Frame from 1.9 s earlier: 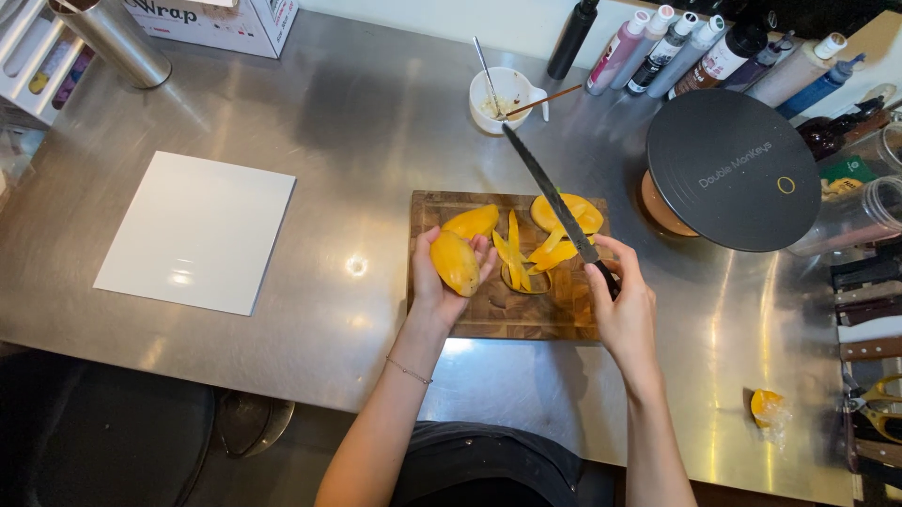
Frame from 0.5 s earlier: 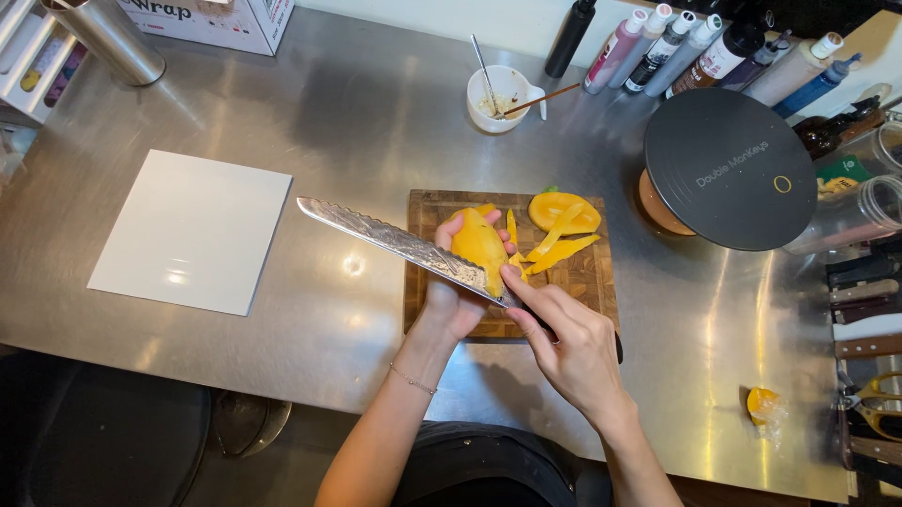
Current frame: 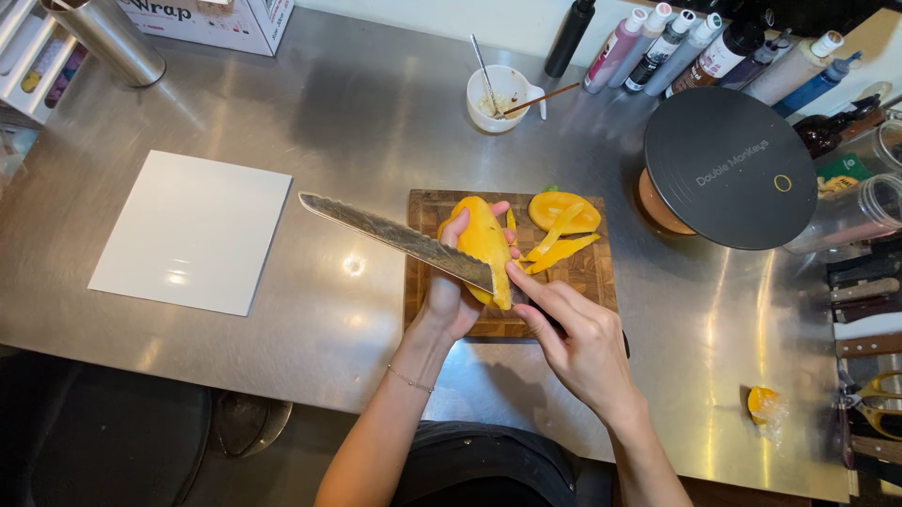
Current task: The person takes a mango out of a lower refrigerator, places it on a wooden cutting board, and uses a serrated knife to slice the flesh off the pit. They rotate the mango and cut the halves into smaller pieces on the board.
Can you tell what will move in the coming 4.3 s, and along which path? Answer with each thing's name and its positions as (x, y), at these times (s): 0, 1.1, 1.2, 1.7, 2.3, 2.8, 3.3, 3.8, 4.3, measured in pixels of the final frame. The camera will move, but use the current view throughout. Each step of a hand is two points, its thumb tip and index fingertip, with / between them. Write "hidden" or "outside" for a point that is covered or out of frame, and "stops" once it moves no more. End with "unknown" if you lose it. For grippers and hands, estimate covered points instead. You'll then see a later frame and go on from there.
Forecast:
long serrated knife: (459, 265) (474, 247) (477, 242) (482, 226) (492, 202) (492, 209) (500, 193) (562, 212) (438, 279)
mango half: (478, 249) (496, 262) (499, 266) (504, 273) (508, 287) (507, 290) (515, 303) (440, 252) (459, 250)
left hand: (460, 211)/(506, 205) (475, 219)/(531, 216) (479, 220)/(536, 219) (488, 231)/(545, 225) (504, 244)/(545, 277) (513, 254)/(543, 285) (528, 274)/(552, 260) (414, 216)/(453, 211) (428, 222)/(470, 219)
right hand: (517, 311)/(512, 265) (534, 294)/(527, 247) (536, 292)/(531, 244) (542, 278)/(538, 230) (560, 270)/(552, 225) (559, 275)/(553, 232) (566, 267)/(563, 253) (589, 269)/(593, 249) (491, 318)/(489, 276)

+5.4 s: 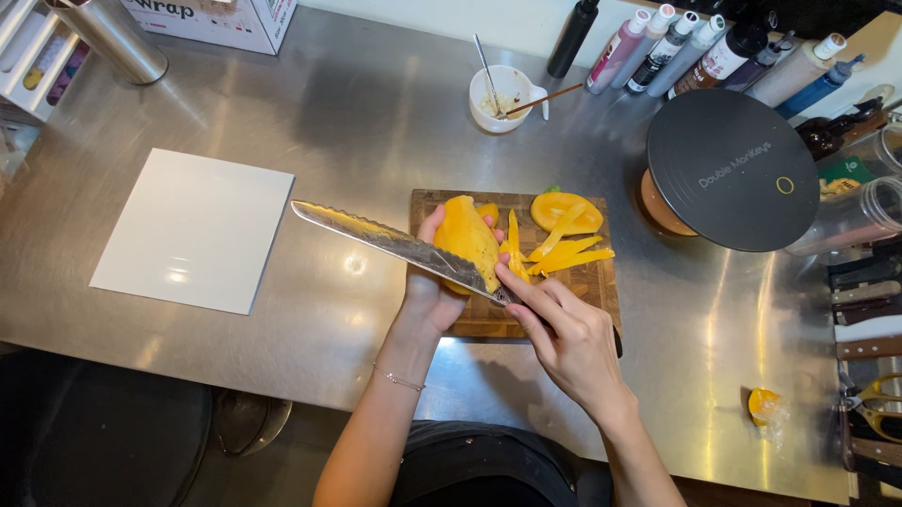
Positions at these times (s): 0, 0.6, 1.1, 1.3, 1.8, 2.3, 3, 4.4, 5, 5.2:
long serrated knife: (451, 268) (457, 262) (462, 254) (467, 249) (471, 226) (477, 209) (516, 182) (449, 270) (460, 272) (465, 264)
mango half: (464, 244) (476, 251) (481, 254) (484, 254) (496, 268) (504, 280) (502, 292) (469, 244) (477, 255) (479, 260)
left hand: (439, 206)/(477, 211) (452, 207)/(490, 208) (459, 211)/(499, 207) (461, 211)/(501, 205) (475, 222)/(524, 229) (491, 235)/(533, 243) (515, 260)/(527, 240) (462, 213)/(475, 201) (478, 226)/(492, 200) (480, 226)/(497, 203)
right hand: (510, 311)/(501, 266) (519, 306)/(510, 260) (525, 299)/(516, 251) (527, 292)/(519, 245) (537, 277)/(531, 228) (544, 267)/(539, 221) (575, 251)/(577, 240) (503, 309)/(499, 264) (511, 310)/(510, 260) (513, 305)/(513, 255)

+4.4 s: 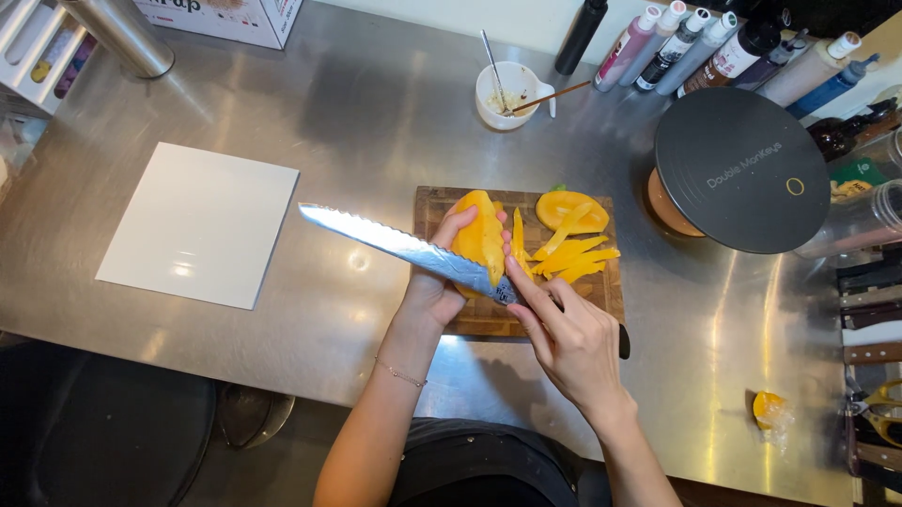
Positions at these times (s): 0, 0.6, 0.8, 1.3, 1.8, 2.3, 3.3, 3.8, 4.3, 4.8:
long serrated knife: (457, 269) (468, 271) (473, 263) (478, 251) (486, 232) (494, 212) (513, 285) (561, 217) (547, 344) (553, 361)
mango half: (476, 242) (484, 253) (486, 259) (488, 266) (493, 277) (490, 287) (423, 305) (475, 291) (481, 297) (482, 303)
left hand: (469, 211)/(482, 199) (486, 224)/(499, 198) (489, 225)/(505, 201) (487, 219)/(508, 206) (491, 226)/(515, 216) (501, 245)/(525, 242) (446, 298)/(440, 271) (482, 316)/(478, 269) (484, 322)/(483, 290) (485, 325)/(489, 294)
right hand: (511, 308)/(508, 263) (519, 310)/(519, 259) (521, 305)/(522, 254) (529, 294)/(529, 244) (537, 282)/(541, 230) (551, 268)/(548, 226) (546, 340)/(550, 315) (573, 277)/(585, 259) (564, 368)/(579, 383) (562, 378)/(582, 395)

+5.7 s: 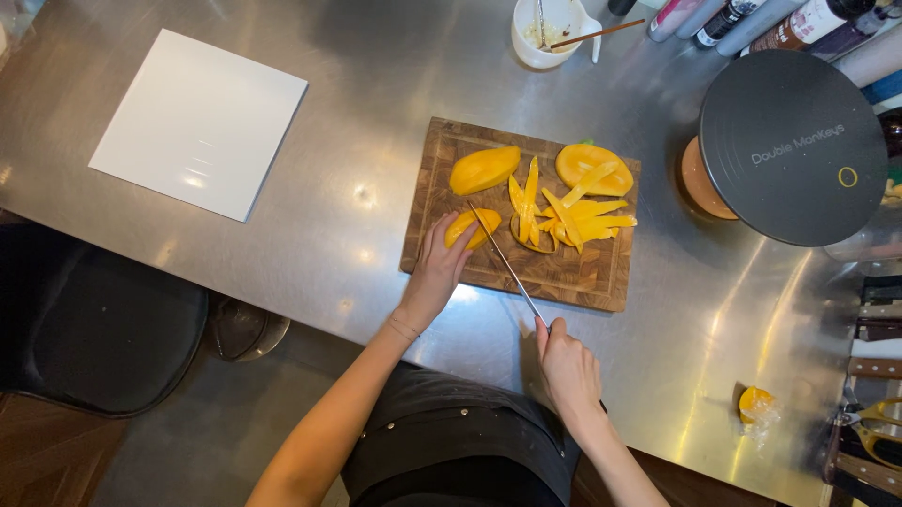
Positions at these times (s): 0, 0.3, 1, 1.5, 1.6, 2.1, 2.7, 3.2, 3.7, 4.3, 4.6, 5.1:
long serrated knife: (530, 301) (523, 288) (531, 293) (520, 286) (513, 279) (501, 274) (503, 274) (491, 260) (496, 277) (483, 264) (490, 265) (483, 277)
left hand: (469, 254)/(474, 222) (470, 254)/(474, 221) (468, 254)/(468, 220) (468, 254)/(468, 220) (468, 255)/(468, 220) (464, 255)/(461, 224) (461, 252)/(462, 220) (460, 253)/(460, 221) (459, 256)/(457, 228) (457, 257)/(455, 230) stops
right hand: (539, 323)/(555, 341) (531, 310)/(548, 327) (541, 319)/(559, 335) (527, 305)/(546, 322) (519, 296)/(537, 312) (511, 293)/(526, 309) (509, 292)/(526, 309) (497, 279)/(513, 294) (500, 296)/(515, 311) (489, 283)/(510, 288) (497, 291)/(513, 306) (491, 301)/(507, 319)

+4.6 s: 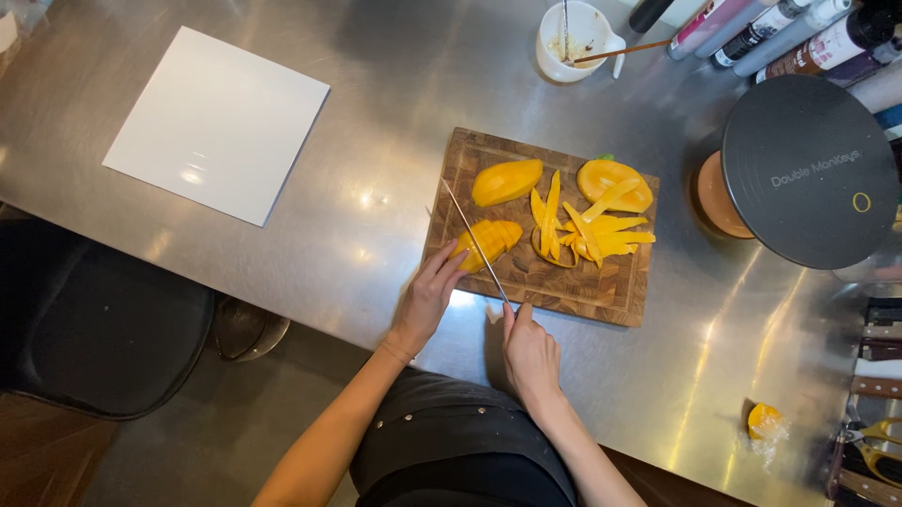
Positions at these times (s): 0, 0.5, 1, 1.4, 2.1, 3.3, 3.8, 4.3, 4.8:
long serrated knife: (498, 283) (490, 294) (485, 284) (481, 289) (580, 238) (666, 257) (643, 236) (594, 243) (578, 303)
mango half: (488, 245) (484, 246) (486, 247) (488, 248) (497, 250) (481, 222) (496, 229) (485, 243) (485, 243)
mango half: (507, 182) (507, 182) (507, 182) (507, 182) (507, 182) (507, 182) (507, 182) (512, 163) (494, 108)
pile of mango peel strips: (589, 231) (589, 231) (589, 231) (589, 231) (589, 231) (612, 233) (603, 228) stops
left hand: (462, 275)/(462, 251) (462, 276)/(462, 251) (457, 278)/(457, 259) (455, 278)/(457, 259) (503, 282)/(504, 252) (616, 210)/(622, 208) (519, 235)/(520, 204) (518, 180)/(514, 139) (501, 128)/(494, 91)
right hand: (504, 310)/(519, 325) (497, 319)/(513, 337) (495, 314)/(508, 328) (493, 322)/(508, 338) (568, 294)/(570, 307) (645, 306)/(636, 322) (625, 292)/(620, 307) (593, 301)/(595, 311) (589, 320)/(608, 319)

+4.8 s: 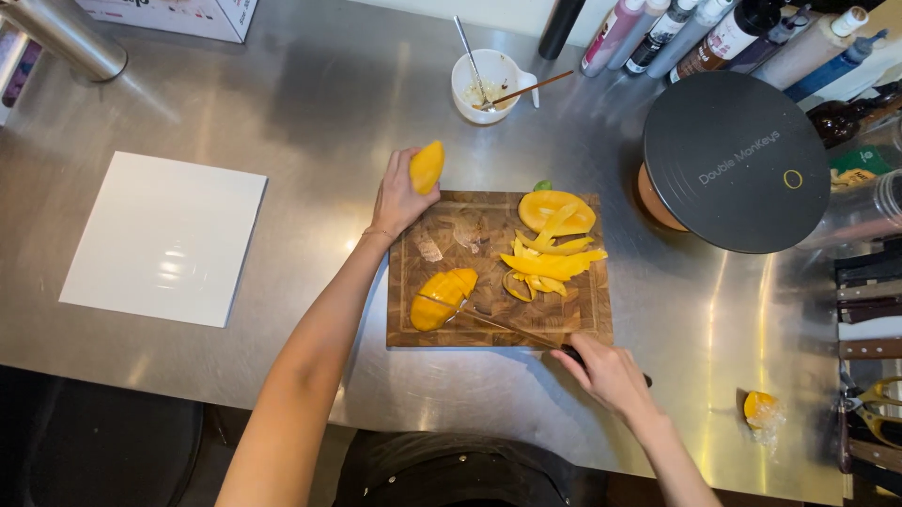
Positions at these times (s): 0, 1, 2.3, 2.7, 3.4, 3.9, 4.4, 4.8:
long serrated knife: (543, 341) (504, 331) (507, 277) (514, 311) (509, 313) (551, 270) (578, 279) (506, 323)
mango half: (443, 299) (440, 301) (454, 229) stops
mango half: (426, 168) (312, 305) (421, 282) (448, 282) (445, 287) (432, 294) (432, 294) (444, 286)
left hand: (437, 186)/(422, 154) (290, 290)/(324, 270) (433, 300)/(419, 267) (460, 301)/(443, 267) (457, 305)/(447, 271) (489, 266)/(485, 252) (536, 287)/(532, 265) (451, 308)/(447, 277)
right hand: (555, 356)/(575, 351) (520, 336)/(543, 329) (520, 292)/(544, 300) (530, 330)/(546, 344) (519, 329)/(540, 341) (575, 316)/(577, 334) (595, 325)/(590, 346) (520, 340)/(533, 353)

